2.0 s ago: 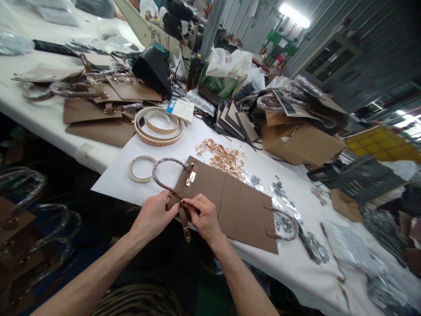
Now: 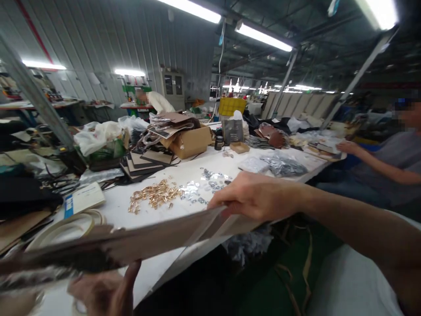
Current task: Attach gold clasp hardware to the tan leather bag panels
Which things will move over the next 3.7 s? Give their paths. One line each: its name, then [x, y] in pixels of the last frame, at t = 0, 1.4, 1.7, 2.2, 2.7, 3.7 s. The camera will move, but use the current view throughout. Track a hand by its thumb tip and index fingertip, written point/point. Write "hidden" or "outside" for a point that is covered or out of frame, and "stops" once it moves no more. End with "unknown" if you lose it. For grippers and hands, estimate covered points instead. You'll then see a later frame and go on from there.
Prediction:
tan leather bag panel with handles: [135, 243] hidden [191, 244] [187, 246] [186, 247] [185, 249]
square silver backing plate: hidden hidden [190, 198] [149, 222] [146, 236] [143, 239]
right hand: [223, 204]/[225, 201] [193, 202]/[190, 201] [191, 198]/[190, 197] [151, 223]/[150, 224] [148, 234]/[145, 237] [148, 233]/[146, 239]

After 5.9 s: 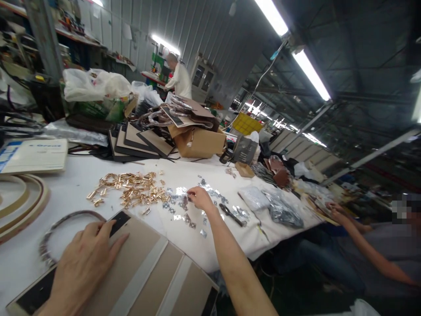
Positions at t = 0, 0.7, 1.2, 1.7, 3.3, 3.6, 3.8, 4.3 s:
tan leather bag panel with handles: [146, 276] [140, 292] [137, 294] [130, 295] [151, 274] [140, 280] [138, 298] outside
small silver backing washer: hidden hidden [168, 197] [128, 218] [122, 225] stops
small silver backing washer: hidden hidden hidden hidden hidden [197, 207] [198, 207] [101, 249]
left hand: [123, 235]/[115, 225] [122, 230]/[112, 226] [126, 224]/[120, 224] [132, 226]/[118, 223] [129, 227]/[120, 221] [103, 260]/[94, 241] [80, 282]/[68, 266] [47, 303]/[33, 296]
right hand: [190, 196]/[186, 194] [179, 201]/[178, 201] [168, 197]/[169, 197] [126, 218]/[129, 216] [181, 199]/[179, 198] [199, 208]/[199, 206] [197, 208]/[198, 209] [97, 254]/[104, 247]

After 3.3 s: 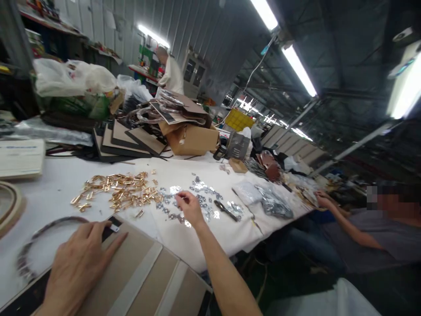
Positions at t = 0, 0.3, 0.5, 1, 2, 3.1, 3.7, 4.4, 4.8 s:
tan leather bag panel with handles: [145, 278] [133, 286] [132, 305] outside outside [119, 310] [127, 304] [117, 308] [112, 310]
dark flat metal hand tool: [225, 210] [225, 210] [225, 210] [225, 210] [225, 210] [225, 210] [224, 211] [137, 217] [129, 219]
small silver backing washer: hidden [191, 206] [192, 205] [86, 260] outside hidden hidden hidden hidden
left hand: [119, 233]/[109, 227] [90, 270]/[80, 251] [64, 297]/[49, 281] outside outside [46, 311]/[51, 282] [118, 253]/[117, 236] [118, 255]/[116, 238] [116, 255]/[115, 239]
right hand: [174, 199]/[173, 198] [193, 206]/[193, 205] [191, 207]/[192, 207] [82, 266]/[91, 257] outside [181, 223]/[179, 218] [223, 213]/[223, 211] [140, 197]/[140, 215] [125, 205]/[131, 223]

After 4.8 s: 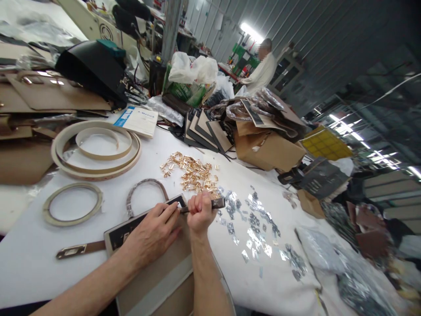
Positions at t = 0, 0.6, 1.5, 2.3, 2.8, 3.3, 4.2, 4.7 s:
tan leather bag panel with handles: [168, 274] [167, 274] [169, 279] [167, 292] [163, 291] [160, 296] [159, 302] [161, 299]
dark flat metal hand tool: [203, 205] [203, 192] [186, 198] [187, 227] [176, 228] [166, 218] [154, 200] [156, 216]
left hand: [179, 227]/[181, 212] [178, 226]/[180, 213] [177, 226]/[178, 211] [157, 226]/[159, 217] [155, 224]/[158, 216] [153, 225]/[158, 217] [152, 225]/[155, 217] [154, 230]/[155, 217]
right hand: [206, 191]/[202, 209] [195, 177]/[198, 191] [187, 183]/[192, 199] [198, 206]/[191, 223] [187, 208]/[183, 226] [166, 198]/[170, 216] [146, 184]/[155, 202] [158, 196]/[168, 215]

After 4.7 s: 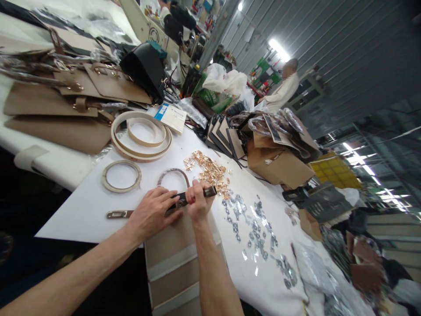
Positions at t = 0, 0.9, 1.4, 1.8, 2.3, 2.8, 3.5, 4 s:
tan leather bag panel with handles: [183, 263] [181, 262] [181, 266] [181, 263] [183, 276] [180, 273] [179, 273] [176, 275]
dark flat metal hand tool: [199, 195] [187, 199] [180, 194] [199, 208] [226, 227] [193, 217] [181, 220] [157, 216]
left hand: [179, 210]/[180, 200] [176, 212]/[180, 200] [175, 210]/[178, 204] [177, 211]/[181, 198] [162, 228]/[166, 195] [155, 220]/[161, 205] [154, 220]/[158, 204] [153, 221]/[160, 208]
right hand: [196, 181]/[199, 198] [184, 185]/[185, 202] [173, 180]/[179, 196] unknown

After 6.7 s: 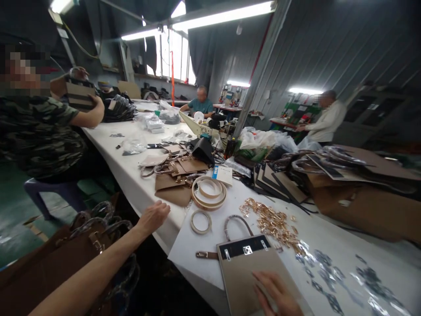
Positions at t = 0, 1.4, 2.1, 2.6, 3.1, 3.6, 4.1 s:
tan leather bag panel with handles: [260, 290] outside stops
pale strip of tape: hidden [189, 271] [228, 295] [220, 279] [221, 275] [222, 271] [222, 272]
left hand: [171, 210]/[166, 217] [208, 239]/[201, 254] [225, 291]/[231, 296] [217, 280]/[221, 276] unknown
right hand: [261, 290]/[253, 277] [242, 293]/[235, 297] [267, 246]/[268, 245] [263, 247]/[262, 240] [268, 249]/[268, 251] [227, 271]/[224, 264] [228, 271]/[224, 272]

